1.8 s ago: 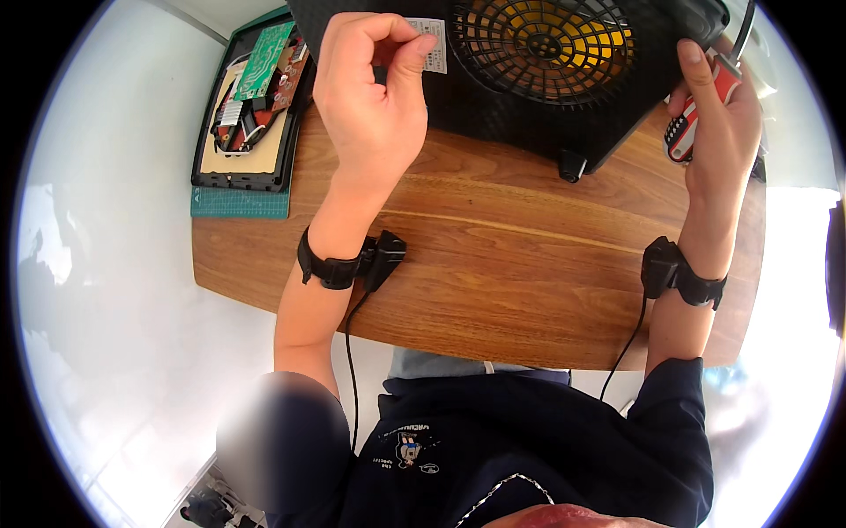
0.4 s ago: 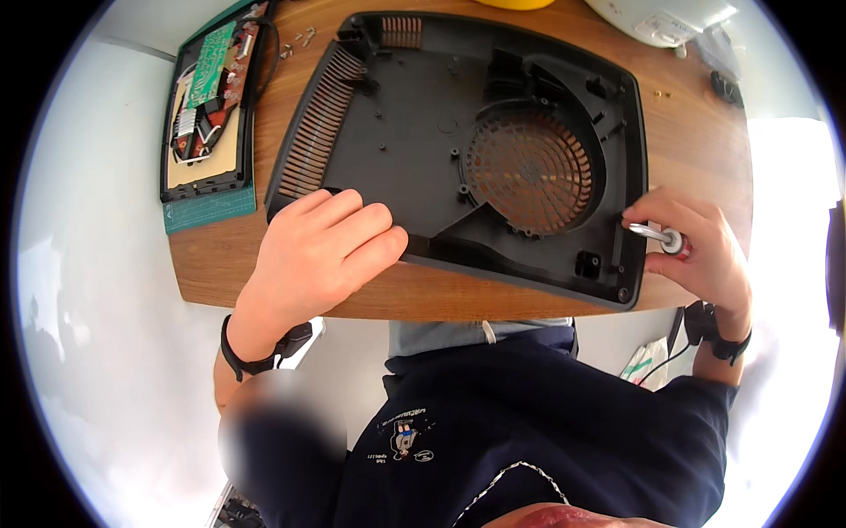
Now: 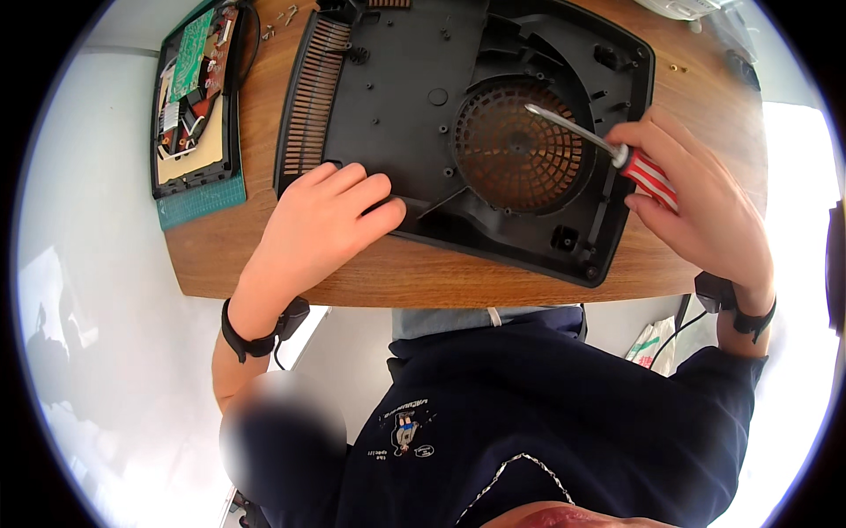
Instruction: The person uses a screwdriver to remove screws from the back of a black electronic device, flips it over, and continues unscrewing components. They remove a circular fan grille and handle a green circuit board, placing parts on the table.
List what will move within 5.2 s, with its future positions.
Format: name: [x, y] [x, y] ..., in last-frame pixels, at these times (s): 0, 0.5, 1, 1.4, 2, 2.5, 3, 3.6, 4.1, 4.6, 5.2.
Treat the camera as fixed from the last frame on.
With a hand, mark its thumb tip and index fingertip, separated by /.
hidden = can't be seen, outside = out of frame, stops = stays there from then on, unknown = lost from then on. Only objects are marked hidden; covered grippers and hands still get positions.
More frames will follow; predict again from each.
stars-and-stripes screwdriver: [632, 162] [560, 130] [538, 139] [535, 184] [542, 156] [540, 133] [552, 135] [518, 97] [497, 102] [595, 116] [523, 104]
left hand: [374, 224]/[383, 210] [421, 140]/[440, 90] [451, 141]/[467, 85] [450, 142]/[464, 78] [446, 138]/[463, 77] [443, 140]/[462, 79] [445, 139]/[463, 76] [441, 137]/[457, 78] [444, 137]/[459, 77] [444, 133]/[455, 74] [441, 128]/[455, 72]
right hand: [640, 199]/[623, 145] [597, 146]/[566, 112] [554, 157]/[530, 128] [569, 196]/[524, 155] [566, 166]/[532, 133] [575, 164]/[527, 125] [580, 169]/[536, 128] [571, 113]/[537, 93] [552, 136]/[548, 118] [602, 123]/[571, 89] [578, 133]/[558, 100]

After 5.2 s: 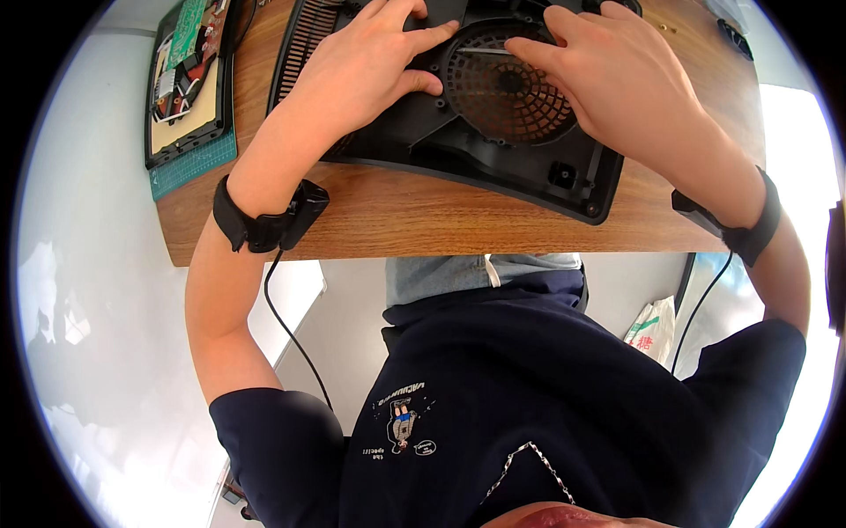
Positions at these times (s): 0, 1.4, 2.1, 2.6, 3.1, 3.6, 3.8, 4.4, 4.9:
black plastic cooktop casing: [456, 63] outside outside outside outside outside outside [470, 68] [469, 47]
stars-and-stripes screwdriver: [516, 53] hidden hidden hidden hidden hidden hidden [686, 163] [668, 142]
left hand: [434, 79]/[447, 27] [336, 42]/[341, 18] [577, 210]/[597, 173] [596, 261]/[620, 245] unknown

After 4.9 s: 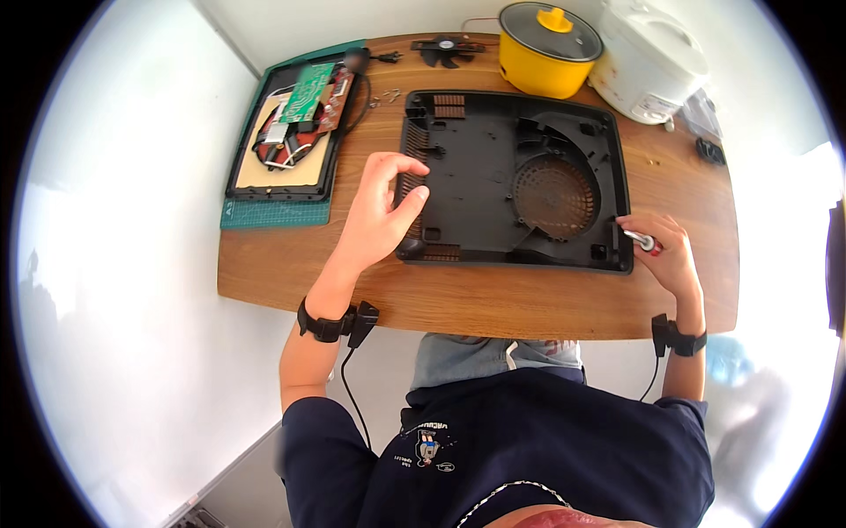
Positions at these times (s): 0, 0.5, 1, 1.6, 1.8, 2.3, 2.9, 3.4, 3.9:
stars-and-stripes screwdriver: [648, 243] [651, 192] [641, 182] [638, 183] [637, 184] [636, 183] [637, 182] [653, 137] [607, 79]
green circuit board with heat sink: [301, 99] [301, 99] [301, 99] [314, 81] [317, 82] [288, 41] [430, 61] [510, 87] [541, 103]
left hand: [419, 191]/[419, 170] [391, 122]/[394, 115] [376, 100]/[368, 92] [328, 99]/[302, 89] [331, 101]/[304, 91] [289, 66]/[275, 47] [410, 67]/[431, 27] [485, 123]/[520, 122] [482, 145]/[522, 144]
right hand: [637, 244]/[628, 223] [641, 198]/[647, 176] [635, 188]/[640, 163] [635, 192]/[639, 176] [636, 192]/[641, 176] [635, 191]/[640, 174] [636, 192]/[641, 174] [639, 146]/[638, 127] [574, 88]/[588, 78]

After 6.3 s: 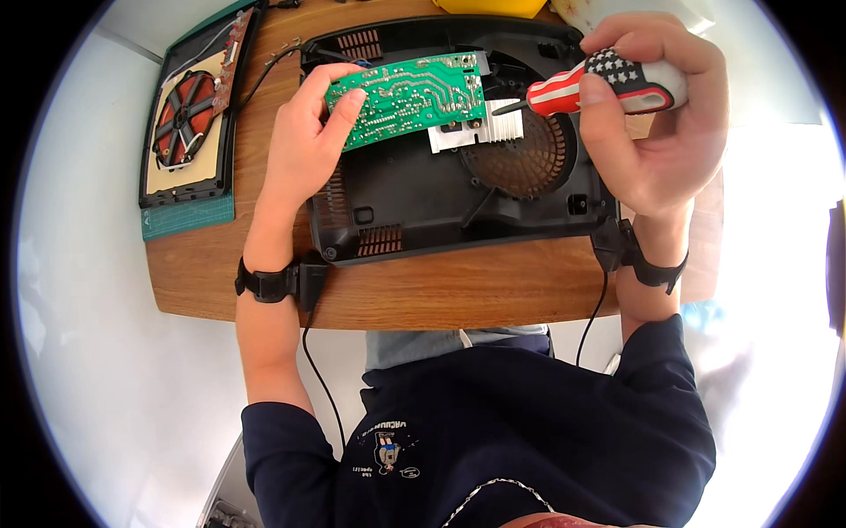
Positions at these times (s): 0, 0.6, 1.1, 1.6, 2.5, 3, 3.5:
stars-and-stripes screwdriver: [562, 92] [528, 114] [512, 121] [512, 150] [542, 134] [538, 121] [536, 151]
right hand: [593, 77]/[634, 41] [556, 105]/[609, 69] [532, 171]/[567, 27] [527, 170]/[548, 113] [589, 154]/[590, 111] [563, 130]/[591, 86] [572, 197]/[582, 141]

